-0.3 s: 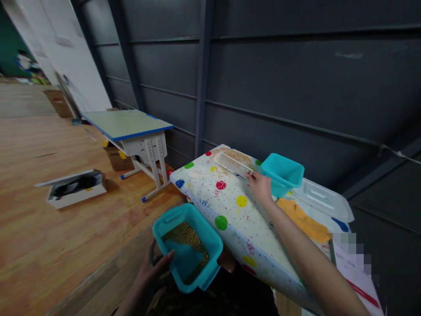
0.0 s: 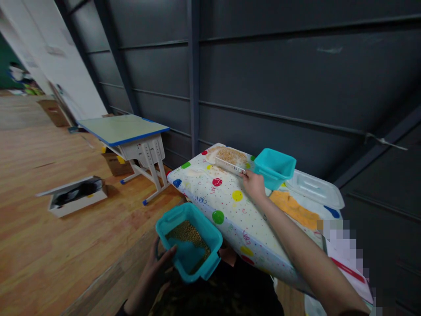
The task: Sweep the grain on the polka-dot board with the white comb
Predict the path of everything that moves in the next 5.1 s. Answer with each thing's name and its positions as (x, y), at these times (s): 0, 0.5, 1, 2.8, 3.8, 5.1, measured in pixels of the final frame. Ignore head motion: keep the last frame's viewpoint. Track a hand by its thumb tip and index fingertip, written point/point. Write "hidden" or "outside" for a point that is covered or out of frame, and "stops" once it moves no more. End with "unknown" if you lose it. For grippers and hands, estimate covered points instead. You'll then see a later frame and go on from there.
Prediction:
white slotted comb: (230, 168) (230, 170) (226, 176) (222, 174) (224, 180) (218, 184)
left hand: (179, 241)/(161, 233) (180, 242)/(163, 232) (180, 242)/(164, 228) (174, 237)/(165, 224) stops
right hand: (243, 174)/(240, 178) (243, 178)/(241, 181) (242, 183)/(238, 183) (225, 181)/(224, 184) (239, 190)/(234, 191) (232, 195)/(228, 196)

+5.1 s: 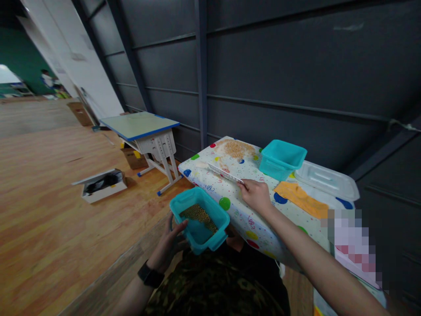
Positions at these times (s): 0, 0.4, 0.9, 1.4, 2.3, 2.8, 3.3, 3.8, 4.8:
white slotted comb: (225, 174) (223, 174) (222, 174) (221, 175) (221, 178) (225, 176) (231, 188) (233, 193) (243, 195)
right hand: (239, 184)/(235, 186) (237, 184)/(233, 186) (237, 183)/(234, 186) (237, 183)/(234, 185) (237, 184)/(236, 190) (240, 182)/(242, 192) (248, 195)/(242, 195) (251, 201)/(243, 201) (259, 203)/(256, 206)

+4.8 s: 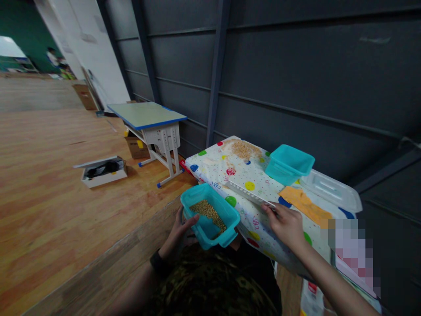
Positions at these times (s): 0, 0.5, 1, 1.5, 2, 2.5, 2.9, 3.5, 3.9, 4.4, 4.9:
white slotted comb: (249, 196) (250, 196) (244, 193) (237, 190) (244, 185) (232, 168) (233, 157) (238, 156) (244, 161) (237, 156) (224, 155)
right hand: (265, 205)/(260, 208) (266, 208)/(261, 211) (260, 204)/(257, 209) (253, 200)/(250, 206) (256, 194)/(263, 211) (240, 174)/(247, 181) (238, 164)/(241, 164) (239, 164)/(243, 165) (243, 167)/(249, 169) (242, 169)/(243, 178) (228, 165)/(228, 168)

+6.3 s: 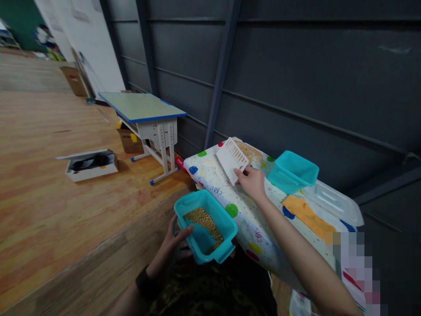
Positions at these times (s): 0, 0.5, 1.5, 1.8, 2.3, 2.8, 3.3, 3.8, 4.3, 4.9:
white slotted comb: (232, 160) (212, 165) (231, 144) (251, 162) (249, 168) (249, 167) (243, 172) (239, 172) stops
left hand: (196, 223)/(178, 212) (195, 224)/(177, 214) (192, 227)/(177, 217) (196, 228)/(180, 219) (198, 231)/(182, 217) (193, 227)/(181, 212) stops
right hand: (235, 169)/(237, 177) (223, 170)/(225, 169) (237, 151)/(239, 151) (262, 168)/(263, 176) (264, 176)/(258, 177) (260, 176)/(261, 184) (256, 179)/(257, 186) (251, 180)/(256, 189) stops

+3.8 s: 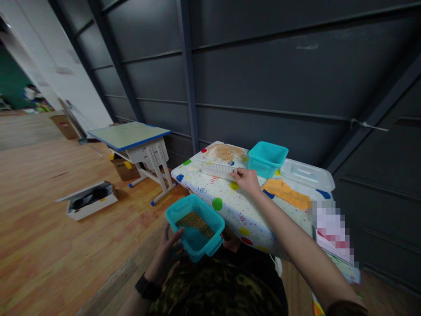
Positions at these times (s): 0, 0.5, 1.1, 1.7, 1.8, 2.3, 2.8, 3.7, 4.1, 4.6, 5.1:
white slotted comb: (219, 169) (219, 168) (217, 170) (218, 171) (216, 172) (212, 175) (212, 173) (216, 180) stops
right hand: (231, 174)/(236, 180) (231, 173)/(236, 181) (229, 174)/(235, 181) (230, 176)/(234, 183) (228, 177)/(235, 184) (224, 178)/(235, 186) (225, 177)/(235, 185) (228, 182)/(239, 192) stops

